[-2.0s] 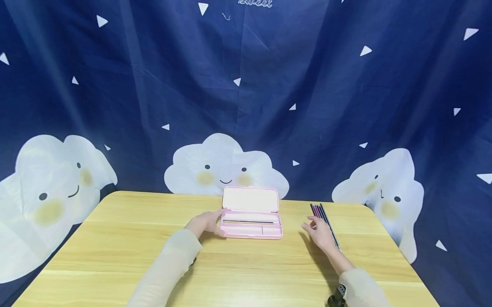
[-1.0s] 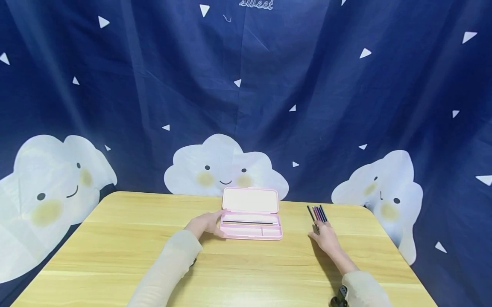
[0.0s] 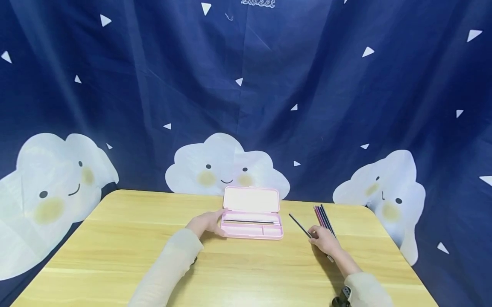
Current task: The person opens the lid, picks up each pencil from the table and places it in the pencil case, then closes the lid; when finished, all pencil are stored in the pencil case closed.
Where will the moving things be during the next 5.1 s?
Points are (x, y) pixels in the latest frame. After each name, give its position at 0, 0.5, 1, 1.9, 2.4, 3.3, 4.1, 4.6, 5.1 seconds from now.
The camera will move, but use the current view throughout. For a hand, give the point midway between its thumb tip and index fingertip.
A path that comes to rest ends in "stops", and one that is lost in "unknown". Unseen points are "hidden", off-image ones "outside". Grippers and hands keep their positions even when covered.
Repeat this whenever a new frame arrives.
dark blue pencil: (307, 234) (301, 228) (285, 218) (255, 218) (250, 218) stops
right hand: (308, 239) (304, 232) (288, 222) (260, 220) (253, 221) (253, 221) (265, 220) (279, 223) (297, 225)

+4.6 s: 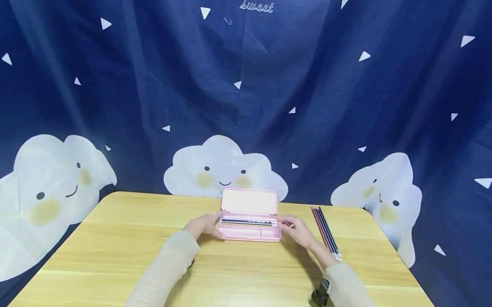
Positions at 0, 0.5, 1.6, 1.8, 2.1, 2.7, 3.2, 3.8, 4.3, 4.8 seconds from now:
pink pencil: (319, 229) (319, 229) (317, 222) (317, 223) (315, 225) (310, 228) (304, 230) (296, 225) (284, 221) (272, 220)
right hand: (278, 225) (295, 227) (317, 228) (316, 231) (317, 234) (312, 234) (306, 234) (297, 228) (284, 225) (273, 222)

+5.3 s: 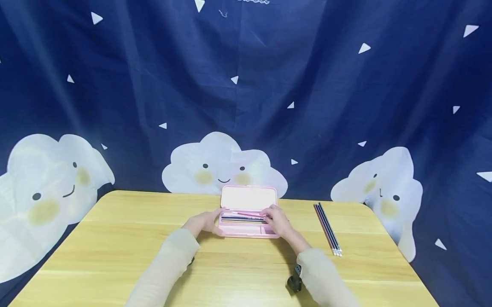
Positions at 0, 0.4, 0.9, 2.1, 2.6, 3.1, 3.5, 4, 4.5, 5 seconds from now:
dark red pencil: (323, 229) (323, 229) (323, 229) (323, 229) (323, 229) (323, 229) (323, 229) (323, 229) (315, 222) (311, 222)
right hand: (261, 218) (256, 217) (250, 216) (252, 216) (258, 218) (269, 221) (288, 222) (312, 219) (320, 225) (317, 227)

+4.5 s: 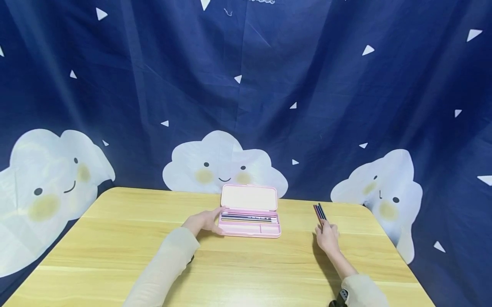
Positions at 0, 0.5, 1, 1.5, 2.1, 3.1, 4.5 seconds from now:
dark red pencil: (320, 222) (316, 222) (312, 227) (308, 230) (300, 224) (276, 216) (246, 215)
right hand: (320, 225) (317, 227) (313, 230) (311, 233) (303, 228) (275, 218) (250, 222)

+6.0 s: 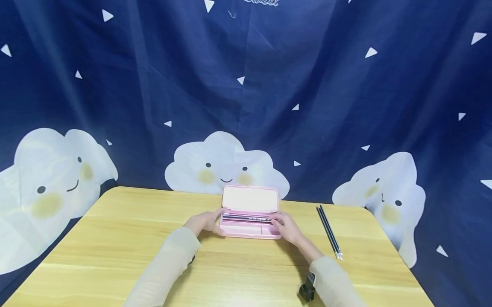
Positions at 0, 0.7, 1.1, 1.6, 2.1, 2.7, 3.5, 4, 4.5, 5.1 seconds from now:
dark blue pencil: (327, 231) (327, 231) (327, 231) (322, 220) (323, 223) (319, 225) (312, 230) (304, 225) (291, 219) (272, 217)
right hand: (269, 222) (292, 224) (307, 221) (318, 223) (321, 226) (319, 229) (313, 232) (301, 226) (287, 221) (269, 220)

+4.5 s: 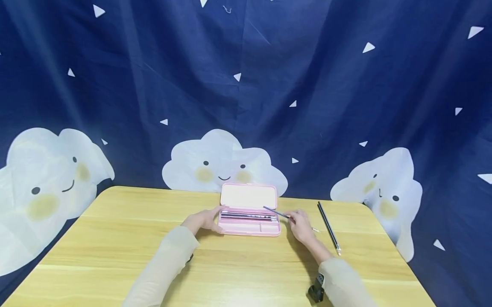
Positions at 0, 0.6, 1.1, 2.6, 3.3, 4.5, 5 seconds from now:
dark blue pencil: (289, 217) (269, 215) (261, 214) (249, 216) stops
right hand: (285, 218) (267, 217) (259, 216) (246, 219) (252, 215) (298, 209) (315, 215)

